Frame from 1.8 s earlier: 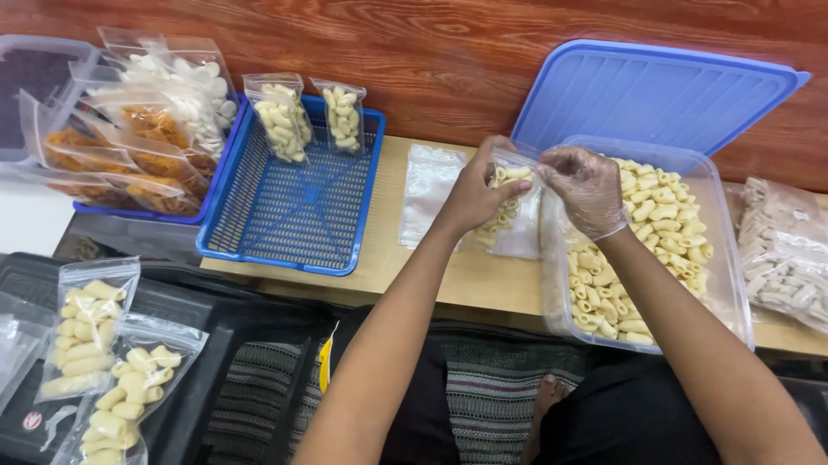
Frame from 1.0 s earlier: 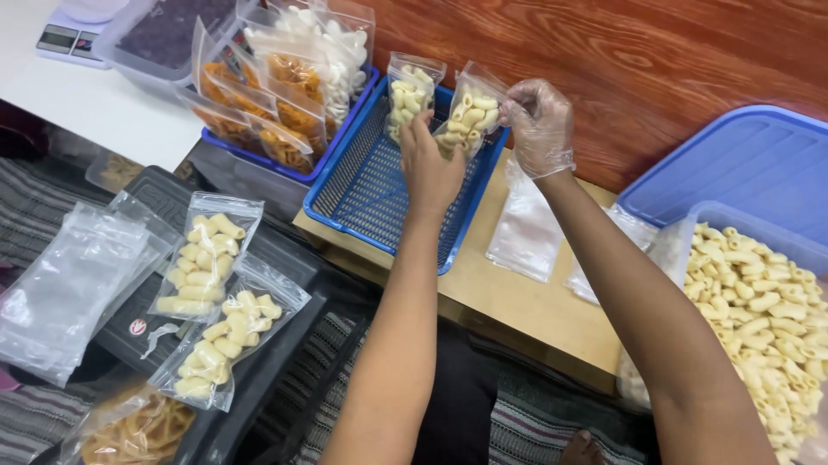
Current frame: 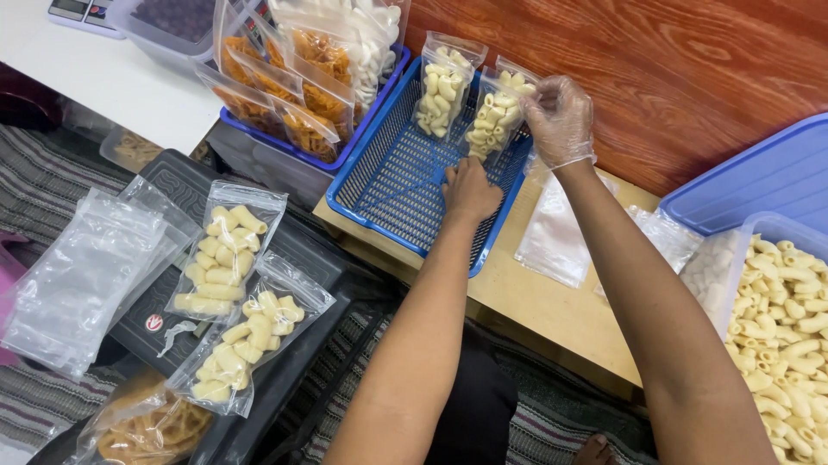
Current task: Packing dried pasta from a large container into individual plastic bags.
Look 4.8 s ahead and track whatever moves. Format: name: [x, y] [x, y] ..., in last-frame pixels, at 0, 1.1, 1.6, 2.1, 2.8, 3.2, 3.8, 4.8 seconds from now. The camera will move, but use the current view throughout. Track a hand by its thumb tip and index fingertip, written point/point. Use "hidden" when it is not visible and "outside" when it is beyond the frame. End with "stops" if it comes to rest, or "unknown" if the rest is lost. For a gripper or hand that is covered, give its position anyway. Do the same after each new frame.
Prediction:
small clear zip bag: hidden [643, 275] [641, 279] [651, 274] [791, 267] [802, 316] [811, 331] [760, 308]
left hand: [488, 187]/[479, 168] [630, 268]/[615, 255] [619, 278]/[617, 262] [623, 264]/[623, 250] [803, 301]/[822, 205] [818, 370]/outside [775, 359]/outside [746, 331]/[789, 283]
right hand: [528, 100]/[534, 93] [657, 218]/[657, 202] [661, 230]/[651, 213] [679, 225]/[667, 211] [804, 218]/[800, 227] [811, 321]/[818, 300] outside [787, 446]/[816, 337]

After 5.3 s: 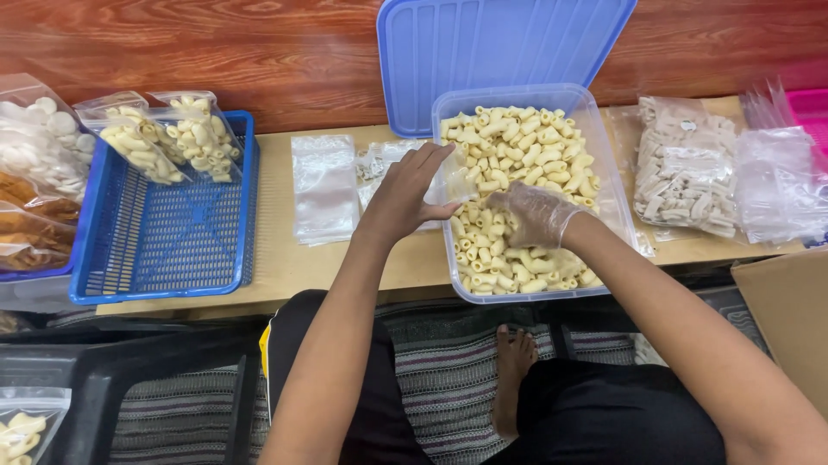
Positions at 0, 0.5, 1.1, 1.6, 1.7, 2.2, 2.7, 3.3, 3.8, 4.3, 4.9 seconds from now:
small clear zip bag: [448, 181] [458, 186] [455, 182] [463, 185] [465, 184] [470, 183] [470, 182] [471, 182] [472, 178] [470, 179] [461, 181]
handful of pasta tubes: hidden hidden hidden [518, 171] [521, 167] [501, 167] [496, 169] [494, 170] hidden hidden hidden
left hand: [457, 210]/[454, 150] [465, 216]/[465, 156] [459, 208]/[461, 152] [468, 216]/[468, 152] [469, 215]/[471, 153] [480, 212]/[473, 149] [477, 211]/[474, 149] [478, 213]/[477, 151] [480, 207]/[472, 144] [478, 207]/[471, 145] [467, 206]/[467, 148]
right hand: [513, 246]/[487, 204] [501, 193]/[501, 168] [485, 234]/[482, 206] [509, 186]/[510, 166] [505, 178]/[511, 163] [503, 160]/[498, 154] [504, 162]/[495, 154] [496, 175]/[492, 130] [505, 157]/[497, 150] [518, 148]/[492, 155] [481, 242]/[481, 200]

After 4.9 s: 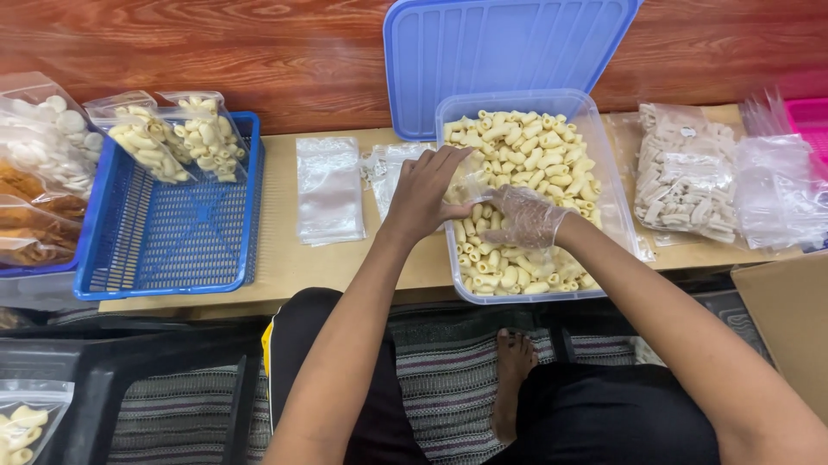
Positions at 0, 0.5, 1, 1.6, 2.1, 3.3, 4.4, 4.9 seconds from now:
handful of pasta tubes: hidden [529, 184] [501, 184] [505, 192] [519, 175] hidden hidden hidden
left hand: [471, 208]/[472, 152] [476, 214]/[478, 155] [479, 221]/[488, 159] [482, 219]/[486, 154] [485, 218]/[485, 154] [487, 216]/[486, 155] [480, 214]/[477, 152] [478, 215]/[479, 156]
right hand: [484, 245]/[484, 204] [512, 199]/[508, 190] [502, 188]/[500, 180] [509, 187]/[501, 163] [499, 191]/[499, 167] [490, 193]/[492, 176] [503, 230]/[494, 204] [515, 178]/[515, 162]

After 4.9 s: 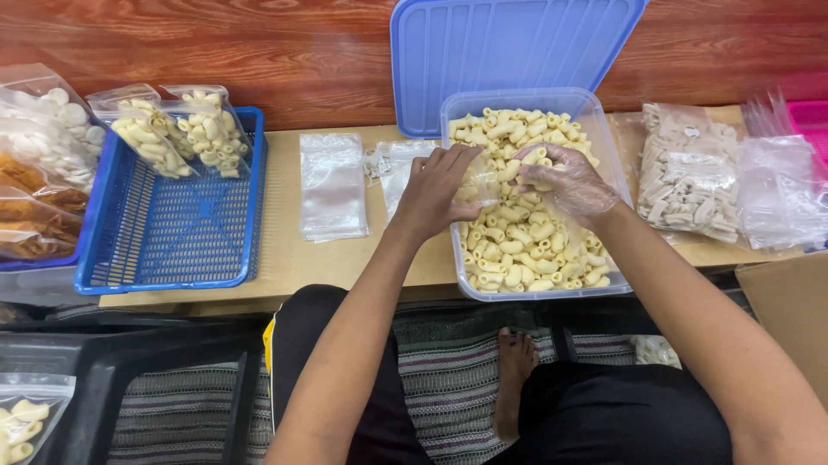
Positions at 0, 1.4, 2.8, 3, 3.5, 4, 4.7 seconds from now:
handful of pasta tubes: [528, 164] [496, 171] hidden hidden hidden hidden hidden
handful of pasta tubes: hidden hidden hidden hidden [515, 175] [507, 161] [497, 181]
right hand: [518, 174]/[517, 159] [493, 185]/[500, 153] [491, 250]/[488, 215] [495, 241]/[490, 207] [492, 196]/[494, 176] [502, 169]/[497, 151] [491, 173]/[503, 156]

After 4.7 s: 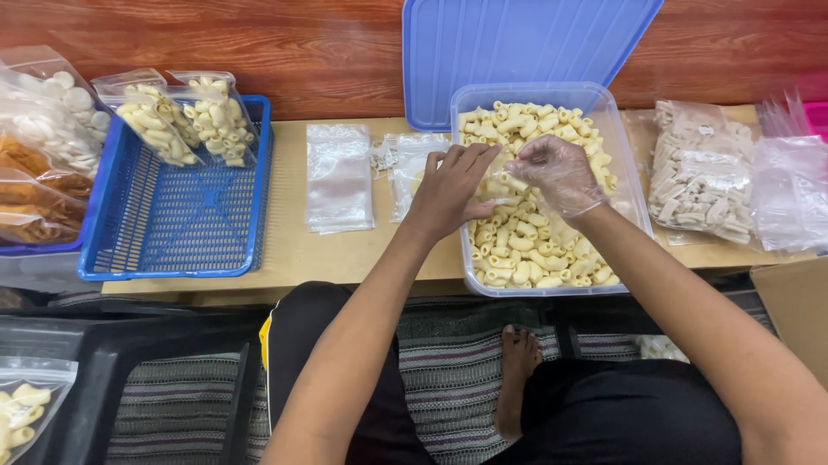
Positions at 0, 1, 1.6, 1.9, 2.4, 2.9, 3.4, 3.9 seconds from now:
left hand: [492, 207]/[498, 147] [502, 211]/[511, 156] [491, 219]/[503, 162] [487, 220]/[497, 163] [484, 220]/[492, 162] [481, 220]/[492, 164] [477, 208]/[491, 155] [480, 208]/[486, 148]
right hand: [503, 169]/[516, 153] [520, 189]/[523, 167] [525, 232]/[543, 175] [521, 242]/[522, 210] [527, 203]/[525, 188] [517, 228]/[514, 199] [525, 222]/[510, 194] [531, 180]/[534, 157]

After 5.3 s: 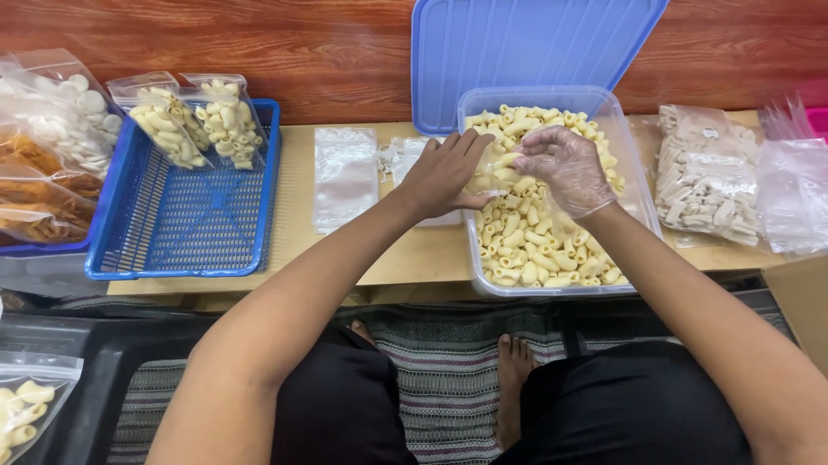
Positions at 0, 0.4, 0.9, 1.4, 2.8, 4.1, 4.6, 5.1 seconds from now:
right hand: [511, 162]/[523, 139] [507, 169]/[509, 154] [510, 169]/[513, 153] [507, 181]/[508, 156] [495, 175]/[503, 169] [507, 207]/[485, 181] [507, 183]/[509, 173] [498, 161]/[507, 151]

